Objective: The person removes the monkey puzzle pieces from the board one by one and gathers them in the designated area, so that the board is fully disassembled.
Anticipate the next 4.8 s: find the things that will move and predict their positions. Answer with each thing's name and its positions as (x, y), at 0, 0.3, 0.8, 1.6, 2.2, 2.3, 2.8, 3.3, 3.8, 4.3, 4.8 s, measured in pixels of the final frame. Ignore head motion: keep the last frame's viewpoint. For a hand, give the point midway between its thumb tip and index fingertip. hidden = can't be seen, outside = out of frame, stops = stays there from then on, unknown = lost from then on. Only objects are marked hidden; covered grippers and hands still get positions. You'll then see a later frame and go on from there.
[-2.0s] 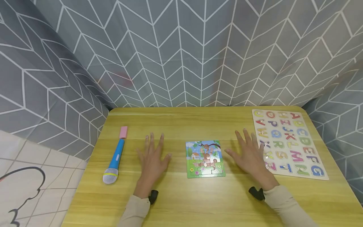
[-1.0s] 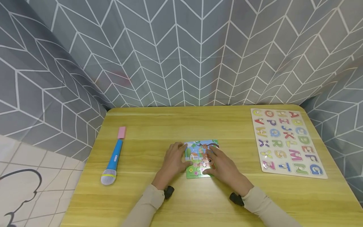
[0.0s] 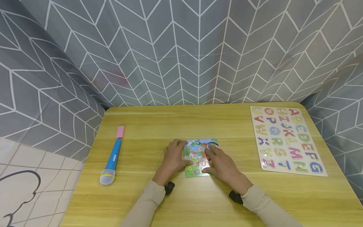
right hand: (203, 161) (203, 161) (203, 161) (202, 161) (195, 153) (193, 150) (189, 150) (190, 149) stops

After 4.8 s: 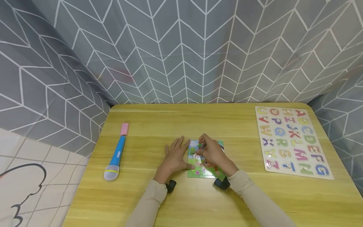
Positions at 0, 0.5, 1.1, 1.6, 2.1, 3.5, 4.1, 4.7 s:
sky and leaves corner puzzle piece: (199, 147) (200, 148) (219, 148) (228, 147) (227, 145) hidden (227, 144) (227, 144)

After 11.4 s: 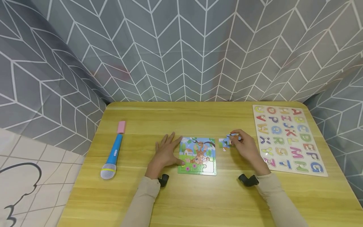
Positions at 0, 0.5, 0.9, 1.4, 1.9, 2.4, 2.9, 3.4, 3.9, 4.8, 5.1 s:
monkey head puzzle piece: (232, 138) (237, 141) (236, 141) (234, 143) (234, 140) (234, 140) (236, 142) stops
right hand: (229, 135) (235, 138) (236, 139) (237, 139) (232, 140) (228, 142) (223, 140) (209, 144) (201, 149) (202, 153) (202, 153)

